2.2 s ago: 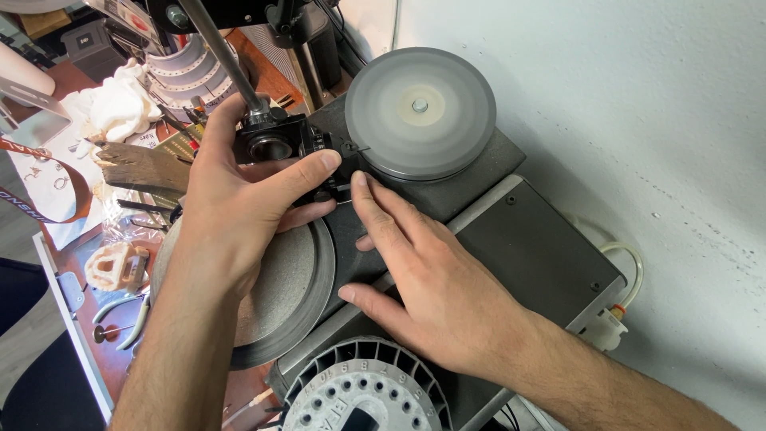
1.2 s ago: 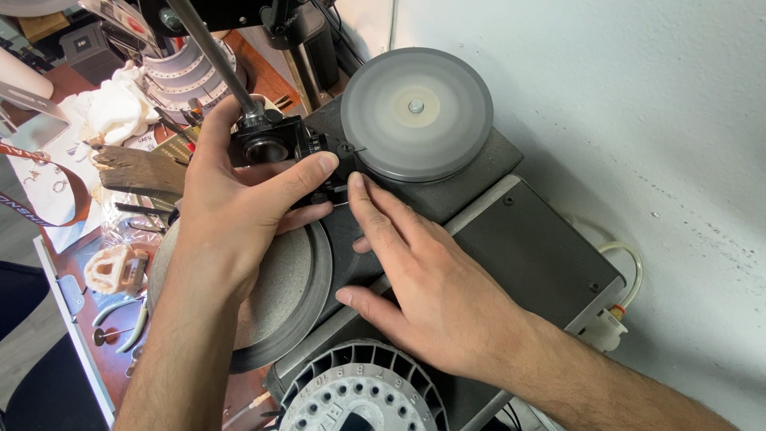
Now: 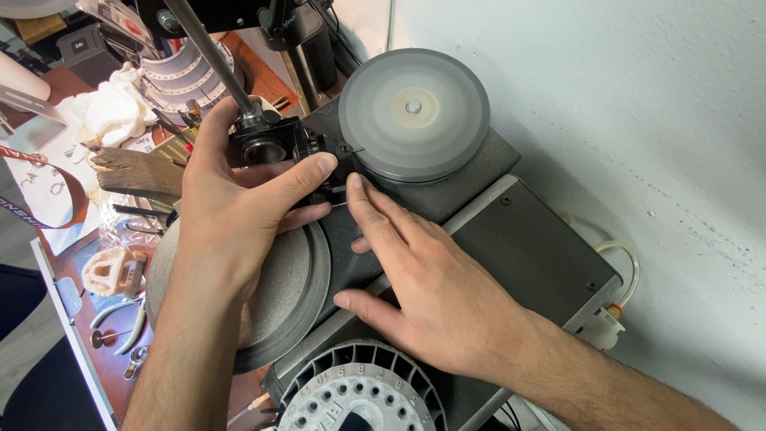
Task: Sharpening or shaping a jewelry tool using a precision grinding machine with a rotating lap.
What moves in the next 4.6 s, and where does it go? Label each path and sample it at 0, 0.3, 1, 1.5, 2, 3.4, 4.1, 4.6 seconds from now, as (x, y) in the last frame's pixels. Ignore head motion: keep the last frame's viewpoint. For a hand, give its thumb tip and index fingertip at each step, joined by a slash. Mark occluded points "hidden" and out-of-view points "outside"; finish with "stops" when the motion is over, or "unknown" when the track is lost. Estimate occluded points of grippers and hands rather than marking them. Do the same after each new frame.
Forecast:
black graver sharpening fixture with angle dials: (292, 152) (293, 152) (292, 151) (292, 151) (293, 151) (260, 162) (290, 168) (293, 171)
left hand: (327, 159)/(252, 98) (327, 159)/(257, 98) (326, 158)/(263, 99) (326, 159)/(250, 97) (326, 157)/(256, 96) (281, 150)/(214, 105) (313, 152)/(262, 119) (321, 162)/(227, 116)
right hand: (339, 303)/(353, 180) (339, 302)/(352, 180) (339, 301)/(355, 179) (339, 301)/(353, 180) (338, 304)/(351, 180) (350, 287)/(333, 235) (256, 151)/(268, 84) (259, 157)/(283, 129)

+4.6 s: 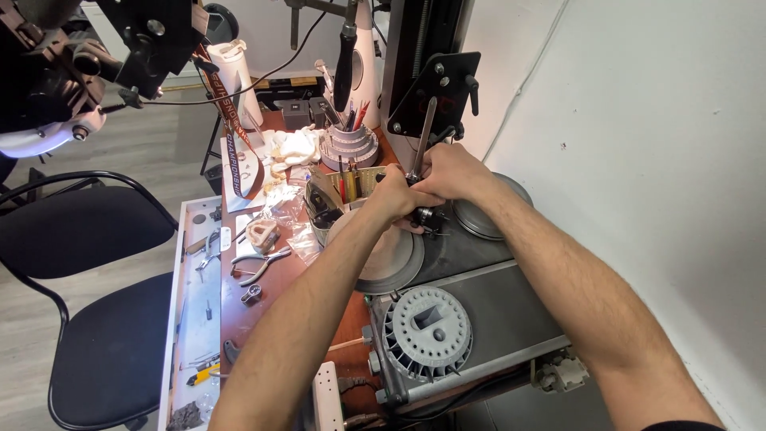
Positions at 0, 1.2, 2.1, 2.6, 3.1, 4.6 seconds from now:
black graver sharpening fixture with angle dials: (423, 207) (404, 154) outside outside outside (425, 114)
left hand: (447, 204)/(401, 172) (381, 112)/(422, 89) (235, 423)/(294, 369) outside outside (438, 137)/(421, 67)
right hand: (409, 195)/(423, 187) (460, 98)/(435, 60) outside/(298, 349) unknown

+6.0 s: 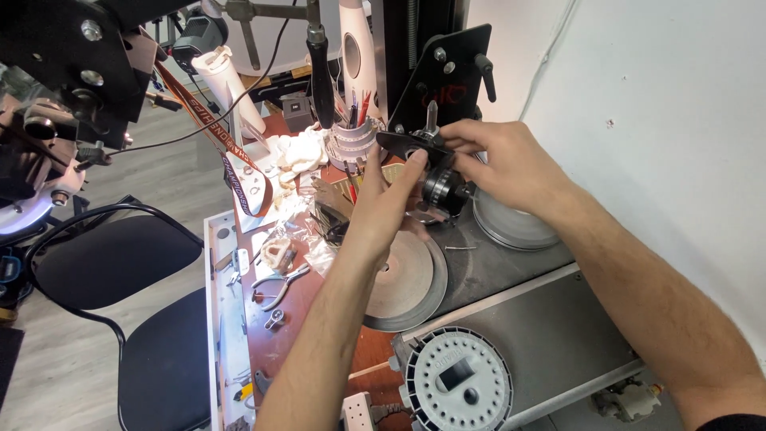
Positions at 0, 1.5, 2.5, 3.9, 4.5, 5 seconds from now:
left hand: (419, 154)/(389, 145) (422, 177)/(416, 147) (428, 190)/(428, 155) (429, 189)/(428, 157) (429, 189)/(431, 162) (430, 190)/(431, 164)
right hand: (453, 158)/(433, 138) (438, 225)/(462, 176) (430, 232)/(461, 181) (433, 235)/(461, 187) (437, 226)/(458, 190) (441, 220)/(465, 204)

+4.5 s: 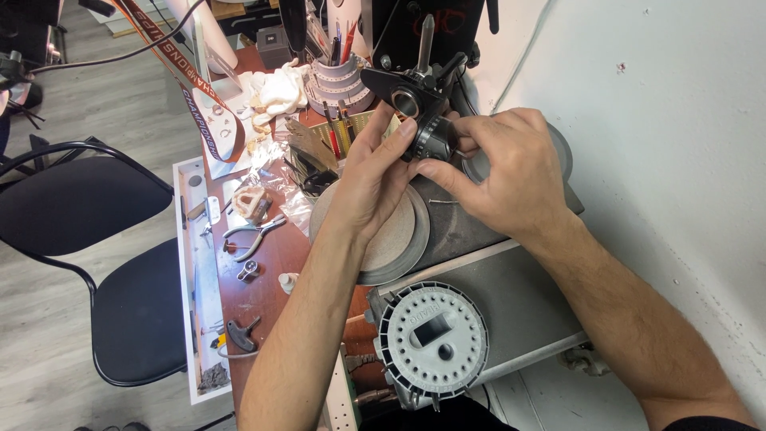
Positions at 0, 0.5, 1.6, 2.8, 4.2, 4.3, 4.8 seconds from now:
right hand: (419, 168)/(445, 128) (424, 162)/(452, 147) (412, 172)/(444, 128) (414, 153)/(448, 112) (413, 167)/(455, 93) (415, 163)/(454, 98) (417, 160)/(455, 98)

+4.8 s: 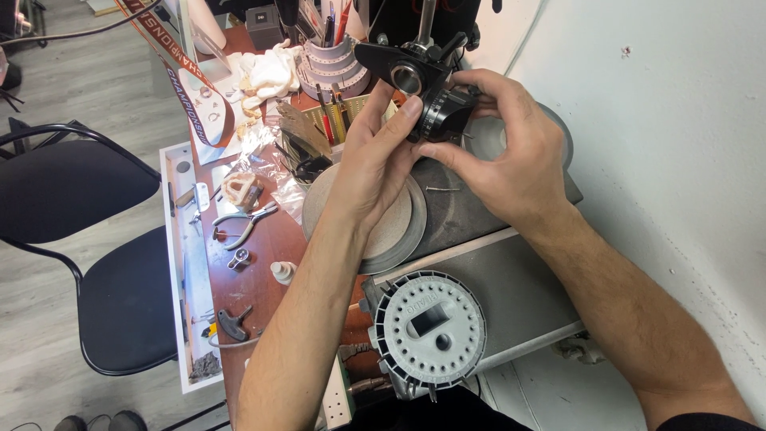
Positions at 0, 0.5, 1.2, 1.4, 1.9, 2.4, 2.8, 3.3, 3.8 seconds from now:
left hand: (417, 103)/(422, 71) (414, 103)/(418, 70) (414, 99)/(421, 68) (404, 91)/(423, 75) (416, 99)/(412, 70) stops
right hand: (418, 146)/(460, 79) (416, 145)/(459, 78) (433, 160)/(463, 67) (427, 165)/(454, 79) (423, 145)/(449, 80) (414, 144)/(450, 83) (416, 140)/(450, 95) (413, 148)/(451, 92) (414, 149)/(455, 95)

